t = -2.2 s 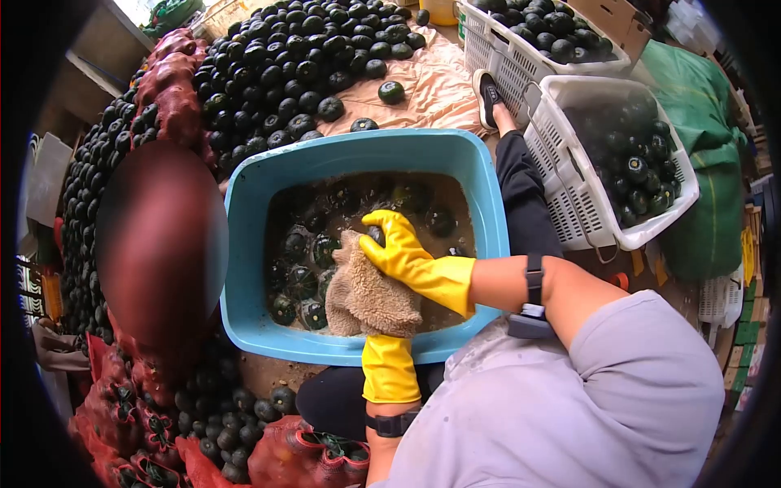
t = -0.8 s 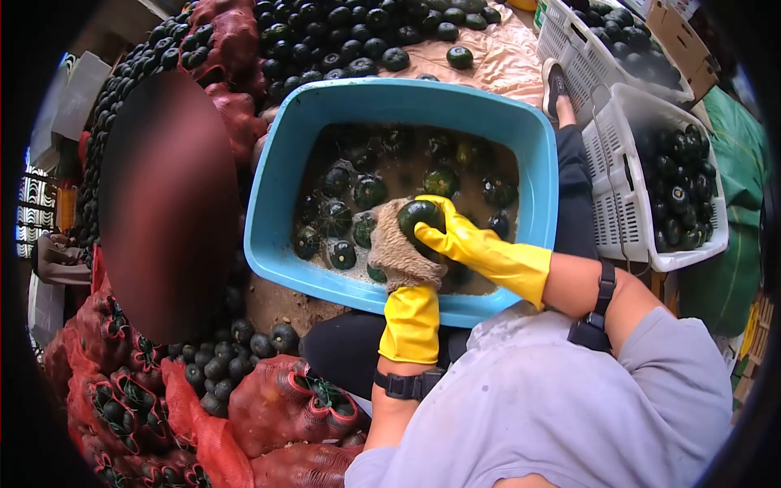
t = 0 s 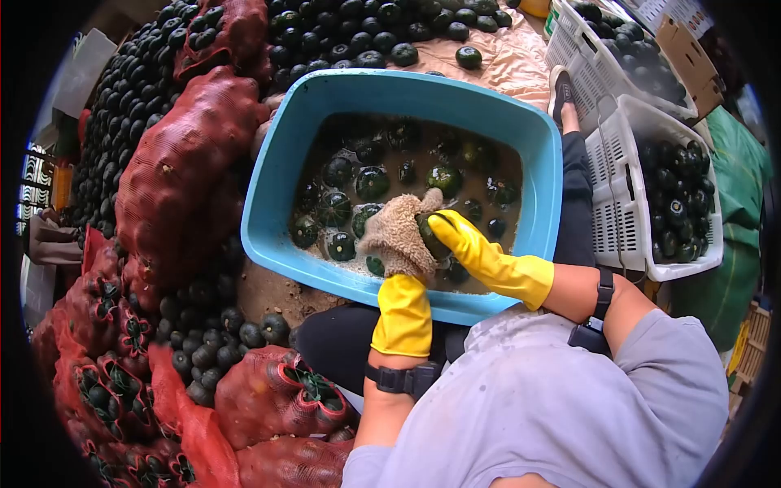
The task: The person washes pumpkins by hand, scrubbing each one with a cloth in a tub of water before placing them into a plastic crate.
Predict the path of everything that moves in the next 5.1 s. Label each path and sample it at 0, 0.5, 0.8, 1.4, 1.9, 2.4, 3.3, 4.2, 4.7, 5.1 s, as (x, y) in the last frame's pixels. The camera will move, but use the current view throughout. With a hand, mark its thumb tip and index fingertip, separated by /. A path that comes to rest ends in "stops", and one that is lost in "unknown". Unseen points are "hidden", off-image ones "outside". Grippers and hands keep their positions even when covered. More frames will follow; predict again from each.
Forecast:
beige scrubbing cloth: (398, 237) (397, 237) (427, 238) (397, 239) (392, 241) (397, 237) (386, 242) (392, 248) (400, 245) (394, 237)
small dark green pumpkin: (433, 233) (469, 215) (447, 236) (596, 150) hidden hidden hidden hidden hidden hidden
small dark green pumpkin: hidden hidden (472, 218) (472, 218) (464, 220) (463, 220) (417, 229) (417, 220) (424, 217) (606, 139)
left hand: (445, 236)/(431, 207) (444, 247)/(427, 209) (460, 243)/(434, 207) (414, 214)/(420, 206) (393, 207)/(393, 202) (423, 215)/(403, 199) (428, 214)/(409, 192) (435, 227)/(407, 195) (423, 212)/(415, 196) (390, 209)/(407, 204)
right hand: (434, 224)/(423, 214) (492, 181)/(449, 204) (446, 209)/(437, 208) (626, 151)/(584, 133) (484, 252)/(482, 235) (459, 221)/(442, 217) (404, 213)/(397, 192) (395, 216)/(395, 188) (409, 226)/(417, 206) (604, 143)/(585, 129)

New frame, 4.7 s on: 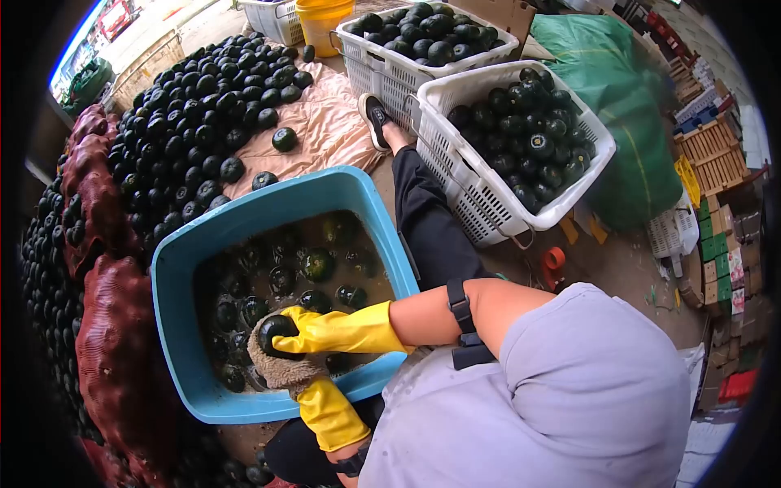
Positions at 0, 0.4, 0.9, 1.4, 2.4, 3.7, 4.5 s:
beige scrubbing cloth: (282, 365) (272, 362) (276, 361) (265, 346) (296, 366) (279, 368) (279, 361)
small dark green pumpkin: (281, 337) (362, 187) hidden hidden hidden hidden hidden
small dark green pumpkin: (350, 296) (350, 296) (324, 309) (295, 335) (287, 335) (309, 324) hidden
left hand: (282, 330)/(271, 319) (254, 345)/(268, 330) (244, 345)/(248, 341) (299, 319)/(273, 311) (285, 332)/(277, 314) (275, 335)/(268, 327) (250, 341)/(261, 331)
right hand: (277, 348)/(283, 321) (391, 170)/(372, 166) (316, 326)/(306, 305) (282, 335)/(271, 315) (274, 320)/(263, 298) (280, 285)/(280, 310) (357, 329)/(345, 307)

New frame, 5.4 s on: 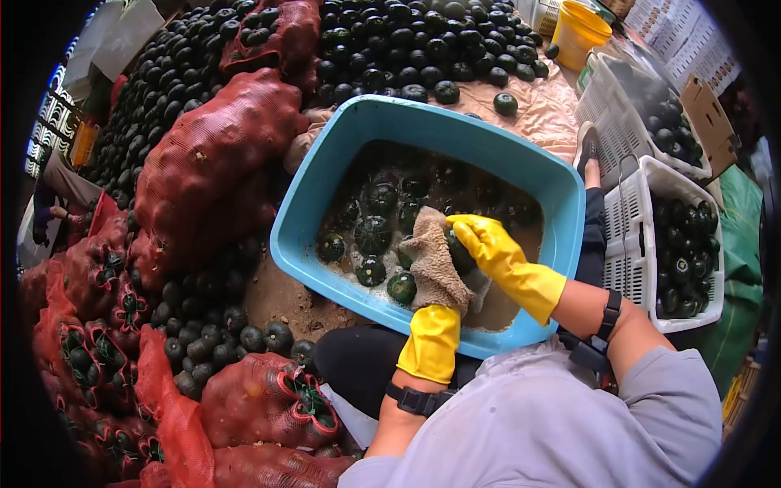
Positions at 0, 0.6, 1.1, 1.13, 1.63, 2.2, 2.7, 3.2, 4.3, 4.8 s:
beige scrubbing cloth: (433, 259) (416, 271) (423, 275) (422, 274) (420, 271) (429, 266) (426, 258) (429, 263) (427, 271) (441, 271)
small dark green pumpkin: (460, 249) (453, 263) (448, 258) (447, 254) (483, 258) hidden hidden hidden hidden hidden
small dark green pumpkin: hidden hidden hidden hidden hidden (501, 237) (477, 239) (457, 223) (456, 258) (461, 255)
left hand: (483, 254)/(449, 218) (474, 271)/(443, 234) (477, 268)/(440, 232) (477, 265)/(438, 229) (454, 253)/(452, 239) (415, 236)/(434, 229) (449, 236)/(444, 229) (470, 251)/(458, 223) (479, 277)/(448, 236) (486, 259)/(453, 225)
right hand: (450, 243)/(445, 227) (454, 272)/(443, 236) (449, 258)/(449, 225) (447, 248)/(451, 217) (508, 224)/(473, 229) (501, 258)/(497, 223) (474, 239)/(461, 225) (441, 250)/(451, 211) (456, 271)/(455, 228) (455, 266)/(463, 225)

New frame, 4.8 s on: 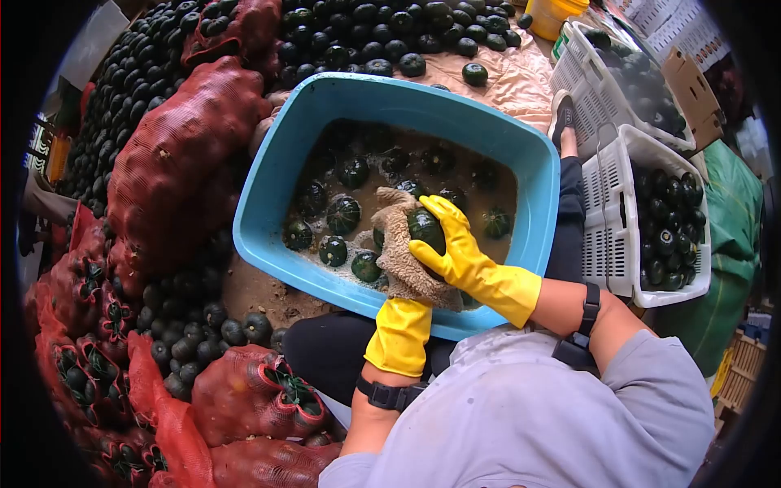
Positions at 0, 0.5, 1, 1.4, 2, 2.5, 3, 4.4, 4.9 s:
beige scrubbing cloth: (403, 251) (370, 252) (379, 247) (426, 250) (398, 243) (388, 251) (383, 250) (386, 242) (385, 238)
small dark green pumpkin: (471, 287) (471, 287) (449, 288) (433, 195) (435, 226) (428, 241) (421, 238) hidden hidden
green pumpkin with yellow patch: (495, 222) (495, 222) (495, 222) hidden hidden hidden hidden (485, 232) (418, 238)
left hand: (450, 237)/(414, 202) (366, 208)/(379, 209) (365, 215)/(380, 210) (457, 233)/(432, 196) (463, 265)/(426, 199) (448, 256)/(412, 212) (450, 243)/(412, 202) (376, 216)/(382, 214) (405, 215)/(392, 199)
right hand: (419, 245)/(426, 201) (427, 173)/(415, 162) (427, 276)/(427, 266) (408, 200)/(417, 177) (425, 222)/(418, 198) (430, 261)/(419, 209) (425, 231)/(420, 210) (484, 249)/(475, 219) (420, 242)/(412, 204)

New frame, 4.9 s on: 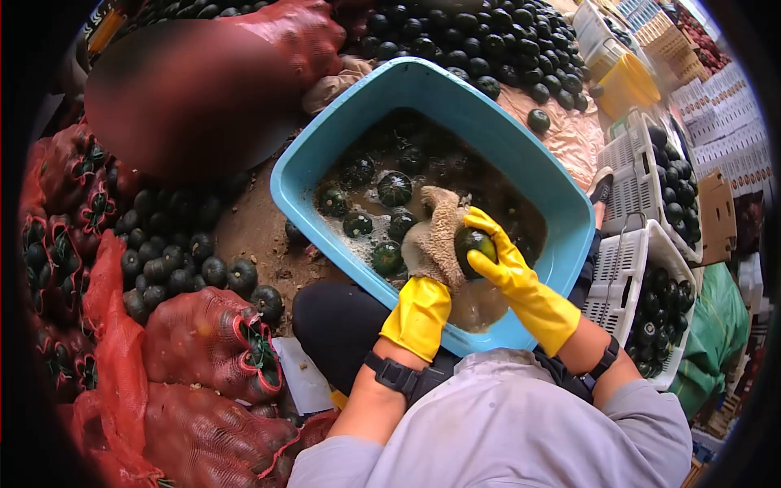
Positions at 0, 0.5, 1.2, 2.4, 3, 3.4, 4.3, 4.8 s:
beige scrubbing cloth: (434, 238) (443, 255) (441, 250) (446, 253) (413, 248) (425, 242) (450, 244) (420, 252)
green pumpkin with yellow patch: (473, 250) (495, 223) (483, 245) (486, 232) (494, 228) hidden hidden hidden
small dark green pumpkin: hidden hidden hidden hidden hidden (514, 261) (470, 237) (460, 255)
left hand: (465, 224)/(454, 205) (485, 237)/(478, 202) (488, 268)/(471, 212) (501, 276)/(469, 201) (425, 211)/(448, 221) (426, 203)/(449, 219) (498, 246)/(488, 209) (468, 263)/(460, 224)
right hand: (470, 254)/(473, 217) (480, 225)/(494, 202) (483, 253)/(490, 211) (464, 242)/(490, 203) (515, 194)/(486, 197) (502, 267)/(511, 251) (461, 235)/(472, 208) (469, 232)/(465, 214)

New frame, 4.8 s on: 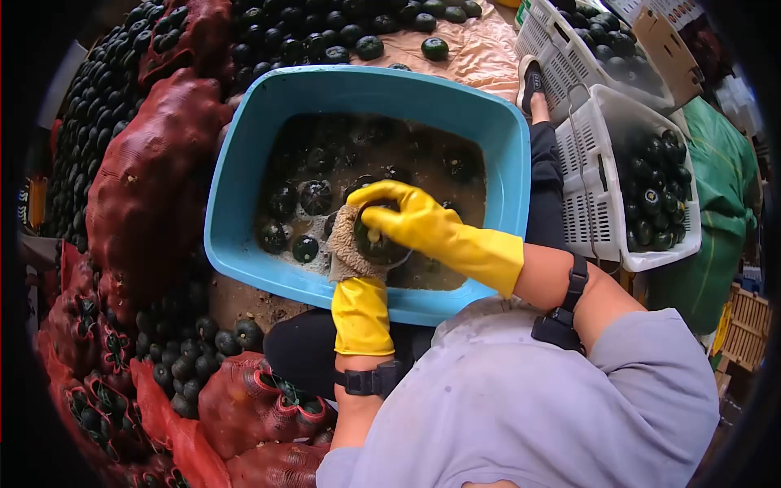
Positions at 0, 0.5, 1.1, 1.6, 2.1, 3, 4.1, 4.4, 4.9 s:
beige scrubbing cloth: (349, 248) (359, 248) (359, 246) (361, 237) (357, 242) (346, 239) (362, 238) (358, 246) (359, 247)
small dark green pumpkin: (381, 234) (393, 225) (380, 215) (378, 206) (487, 183) hidden hidden hidden hidden
small dark green pumpkin: hidden hidden hidden hidden hidden (438, 238) (384, 214) (386, 212) (391, 224)
left hand: (399, 234)/(375, 201) (415, 232)/(372, 199) (403, 227)/(357, 200) (412, 229)/(349, 188) (369, 218)/(376, 205) (358, 213)/(349, 199) (408, 223)/(375, 184) (418, 229)/(366, 192) (422, 238)/(366, 199)
right hand: (368, 213)/(356, 197) (391, 215)/(379, 200) (379, 225)/(379, 187) (370, 215)/(380, 172) (520, 146)/(471, 156) (420, 234)/(423, 214) (378, 213)/(369, 191) (389, 202)/(382, 170) (394, 238)/(389, 184)

